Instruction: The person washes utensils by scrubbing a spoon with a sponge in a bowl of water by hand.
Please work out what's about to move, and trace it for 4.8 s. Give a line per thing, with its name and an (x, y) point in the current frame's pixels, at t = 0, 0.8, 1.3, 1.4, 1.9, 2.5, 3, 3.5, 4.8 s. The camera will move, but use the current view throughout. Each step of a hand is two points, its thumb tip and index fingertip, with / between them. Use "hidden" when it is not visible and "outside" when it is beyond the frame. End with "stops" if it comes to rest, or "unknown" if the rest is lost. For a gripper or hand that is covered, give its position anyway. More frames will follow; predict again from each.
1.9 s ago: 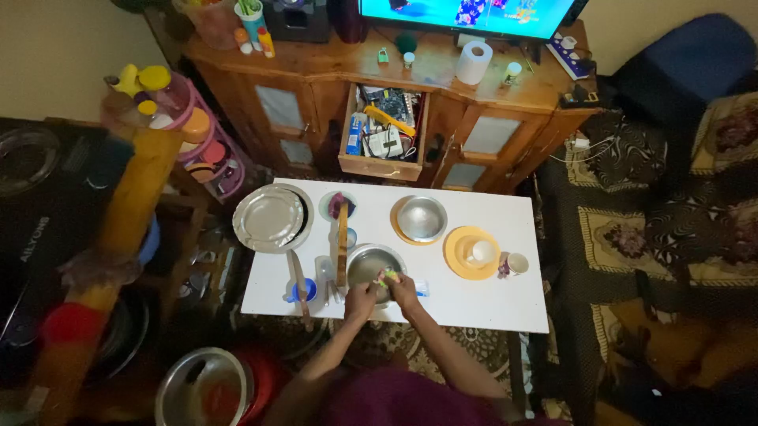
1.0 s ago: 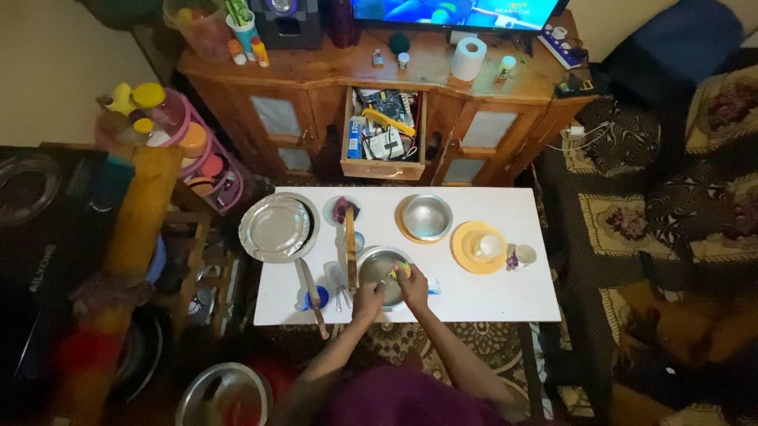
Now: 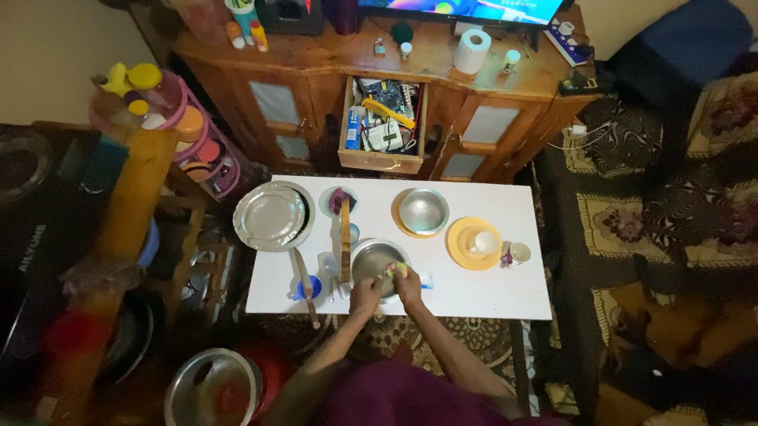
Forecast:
metal spoon: (386, 275) (387, 273) (386, 274) (386, 273) hidden hidden hidden (387, 297) (375, 261)
left hand: (382, 277)/(377, 285) (384, 275)/(382, 286) (382, 273)/(379, 284) (380, 274)/(379, 284) (377, 278)/(373, 291) (383, 285)/(381, 287) (381, 272)/(383, 290) (378, 272)/(368, 273) (350, 256)/(355, 252)
right hand: (393, 264)/(389, 267) (393, 264)/(392, 262) (389, 264)/(388, 267) (393, 262)/(389, 266) (385, 275)/(383, 276) (395, 265)/(391, 278) (385, 270)/(380, 266) (381, 274)/(375, 273) (402, 266)/(396, 262)

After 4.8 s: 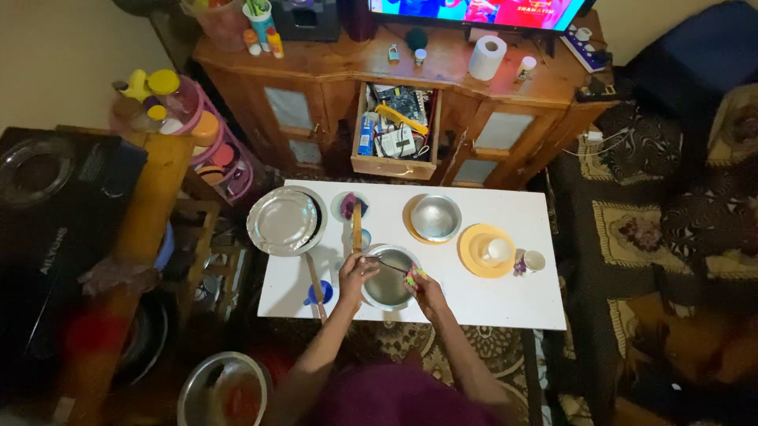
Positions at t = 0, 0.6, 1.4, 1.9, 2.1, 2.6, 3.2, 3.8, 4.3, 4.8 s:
yellow-green and pink sponge: (413, 277) (426, 273) (414, 275) (425, 267) (416, 272) (391, 278) (413, 270) (420, 271) (407, 294) (407, 286)
metal spoon: (388, 265) (402, 274) (406, 270) (400, 274) (398, 275) (397, 266) (392, 276) (393, 270) (387, 275) (391, 269)
left hand: (364, 260)/(368, 256) (386, 278)/(389, 270) (388, 280)/(392, 275) (380, 280)/(384, 276) (381, 281)/(386, 276) (379, 277)/(381, 274) (376, 279)/(380, 278) (371, 269)/(374, 267) (378, 258)/(381, 258) (391, 269)/(394, 262)
right hand: (415, 271)/(409, 267) (426, 264)/(423, 259) (411, 269)/(405, 264) (426, 260)/(422, 257) (415, 264)/(412, 264) (385, 270)/(382, 275) (413, 263)/(408, 258) (420, 262)/(416, 260) (402, 292)/(397, 289) (402, 283)/(401, 286)

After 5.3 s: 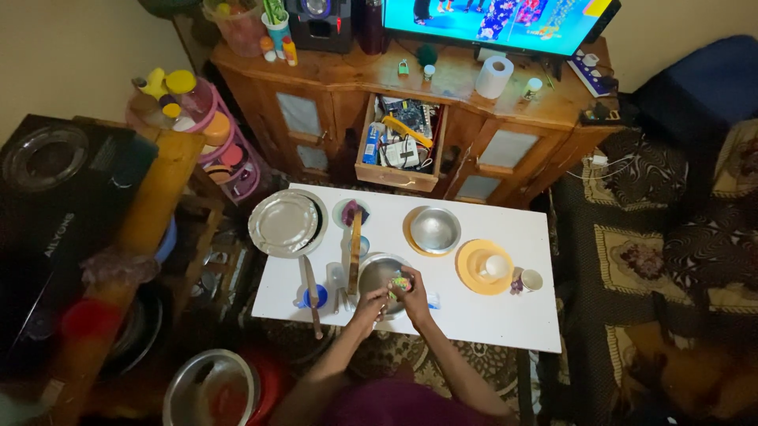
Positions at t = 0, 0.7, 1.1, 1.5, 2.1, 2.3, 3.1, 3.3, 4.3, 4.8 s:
metal spoon: (386, 301) (383, 296) (380, 295) (381, 293) (380, 298) (382, 299) (391, 295) (394, 296) (393, 287) (386, 292)
right hand: (391, 285)/(402, 270) (388, 283)/(390, 283) (384, 281)/(382, 282) (394, 278)/(387, 284) (393, 282)/(387, 287) (392, 285)/(387, 286) (392, 286)/(391, 286) (395, 286)/(393, 284) (409, 269)/(400, 277) (386, 281)/(389, 280)

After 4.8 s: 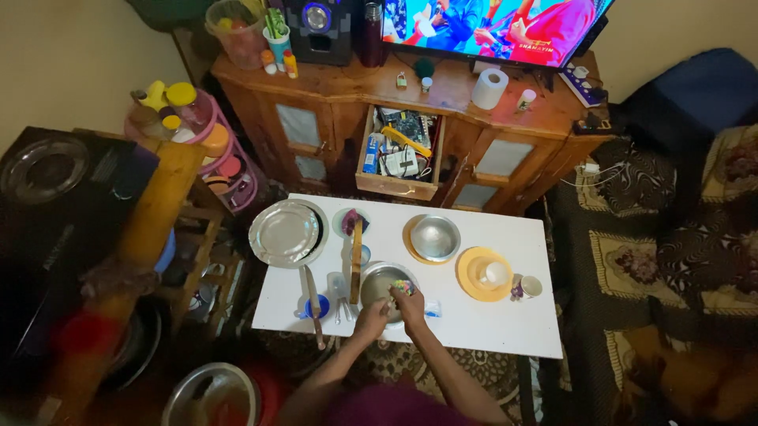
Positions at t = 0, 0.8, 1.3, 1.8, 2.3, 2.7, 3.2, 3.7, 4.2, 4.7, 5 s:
yellow-green and pink sponge: (402, 288) (410, 296) (407, 288) (404, 293) (408, 291) (409, 290) (405, 297) (407, 302) (394, 310) (394, 305) (394, 302)
metal spoon: (391, 299) (390, 304) (387, 294) (394, 301) (398, 301) (399, 301) (397, 310) (385, 320) (381, 319) (377, 316) (379, 310)
left hand: (390, 303)/(389, 301) (382, 308)/(379, 318) (378, 299)/(378, 300) (394, 304)/(394, 302) (394, 309)/(397, 307) (394, 310)/(395, 311) (393, 315)/(394, 312) (383, 331)/(383, 332) (378, 338)/(379, 331) (375, 332)/(377, 330) (379, 327)/(381, 322)
right hand: (391, 288)/(394, 287) (412, 288)/(401, 289) (423, 284)/(407, 277) (400, 291)/(398, 289) (403, 289)/(403, 293) (405, 285)/(405, 289) (401, 291)/(402, 299) (398, 296)/(401, 296) (386, 307)/(388, 304) (380, 304)/(376, 298) (393, 287)/(389, 292)

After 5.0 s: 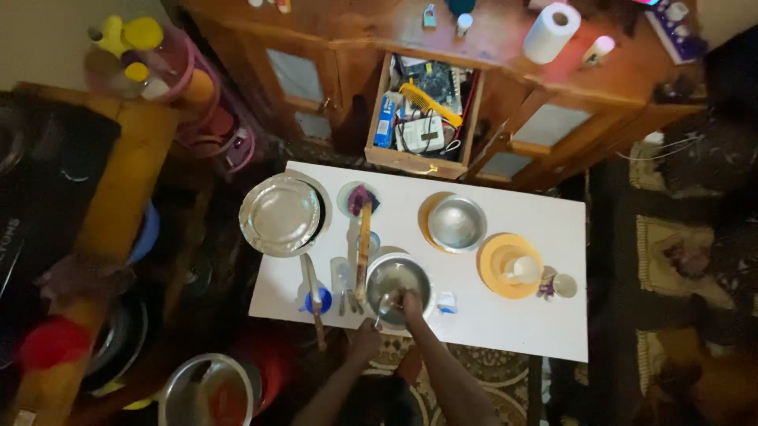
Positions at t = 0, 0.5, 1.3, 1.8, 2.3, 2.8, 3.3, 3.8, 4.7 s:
yellow-green and pink sponge: (398, 301) (406, 306) (393, 292) (405, 275) (400, 281) (398, 287) (401, 289) (400, 299) (409, 293)
metal spoon: (381, 310) (379, 315) (371, 304) (389, 269) (390, 290) (389, 295) (388, 295) (390, 306) (396, 299)
left hand: (380, 330)/(382, 323) (383, 321)/(384, 322) (375, 315)/(377, 317) (387, 289)/(390, 294) (388, 299)/(394, 289) (386, 307)/(386, 305) (380, 311)/(383, 308) (381, 315)/(387, 303) (388, 313)/(387, 310)
right hand: (399, 283)/(393, 288) (404, 292)/(399, 296) (390, 283)/(385, 289) (397, 270)/(401, 268) (393, 278)/(398, 274) (392, 283)/(391, 283) (393, 283)/(392, 283) (398, 290)/(393, 287) (409, 290)/(403, 293)

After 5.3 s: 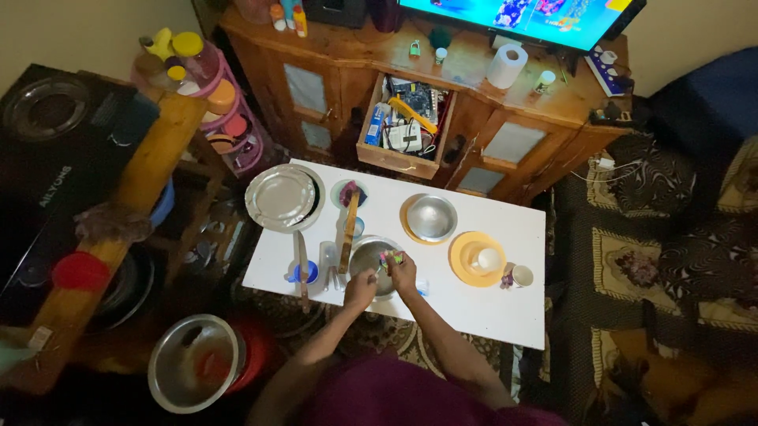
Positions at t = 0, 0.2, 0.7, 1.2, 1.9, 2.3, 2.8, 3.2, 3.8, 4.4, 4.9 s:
yellow-green and pink sponge: (392, 258) (395, 257) (389, 258) (384, 253) (369, 262) (377, 265) (377, 269) (401, 268) (415, 273) (387, 276) (370, 272)
metal spoon: (381, 267) (384, 266) (378, 268) (375, 261) (377, 252) (373, 282) (363, 258) (375, 253) (390, 264) (374, 265) (359, 266)
left hand: (375, 277)/(375, 277) (377, 277)/(376, 278) (375, 277)/(374, 277) (367, 270)/(366, 270) (366, 262)/(363, 248) (370, 248)/(368, 253) (356, 247)/(359, 250) (352, 239)/(356, 238) (373, 254)/(371, 247) (368, 258)/(366, 251) (360, 259)/(363, 258)
right hand: (385, 251)/(387, 257) (393, 250)/(390, 262) (383, 251)/(387, 259) (385, 246)/(379, 256) (370, 255)/(367, 255) (370, 259)/(367, 266) (371, 265)/(374, 273) (396, 261)/(390, 264) (406, 268)/(406, 268) (380, 272)/(379, 277) (364, 264)/(367, 275)

